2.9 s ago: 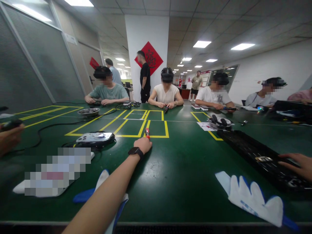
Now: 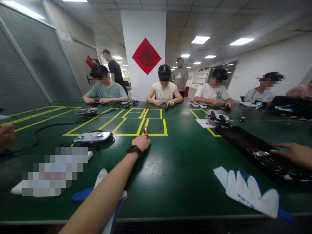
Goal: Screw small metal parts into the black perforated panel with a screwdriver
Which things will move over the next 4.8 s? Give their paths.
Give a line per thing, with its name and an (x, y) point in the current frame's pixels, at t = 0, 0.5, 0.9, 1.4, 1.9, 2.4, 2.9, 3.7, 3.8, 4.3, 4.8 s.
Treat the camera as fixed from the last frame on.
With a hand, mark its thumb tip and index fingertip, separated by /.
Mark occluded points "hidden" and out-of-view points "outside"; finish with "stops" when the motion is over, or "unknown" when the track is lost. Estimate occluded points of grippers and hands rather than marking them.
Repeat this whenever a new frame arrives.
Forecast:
black perforated panel: hidden (265, 153) (222, 153) (168, 152) (167, 154) (166, 152) (167, 151) stops
red and black screwdriver: (146, 133) (145, 132) (144, 132) (145, 131) (165, 113) (186, 129) (186, 138) stops
small brass-colored metal plate: (261, 154) (261, 154) (261, 154) (261, 154) (261, 154) (261, 154) (261, 154) (188, 158) (187, 155) (180, 155) (177, 153)
left hand: (149, 140)/(146, 142) (148, 140)/(146, 142) (148, 140)/(146, 142) (149, 136)/(147, 142) (162, 131)/(161, 136) (155, 137)/(157, 129) (154, 137)/(156, 130) (154, 139)/(157, 133) (154, 139)/(157, 133) (154, 138)/(157, 136) (154, 139)/(157, 137)

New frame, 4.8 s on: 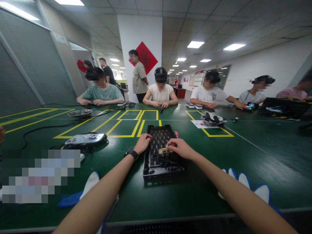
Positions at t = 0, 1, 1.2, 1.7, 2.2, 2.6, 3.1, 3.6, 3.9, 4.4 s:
small brass-colored metal plate: (164, 150) (159, 169) stops
right hand: (168, 148)/(168, 148) (164, 169)/(161, 166) stops

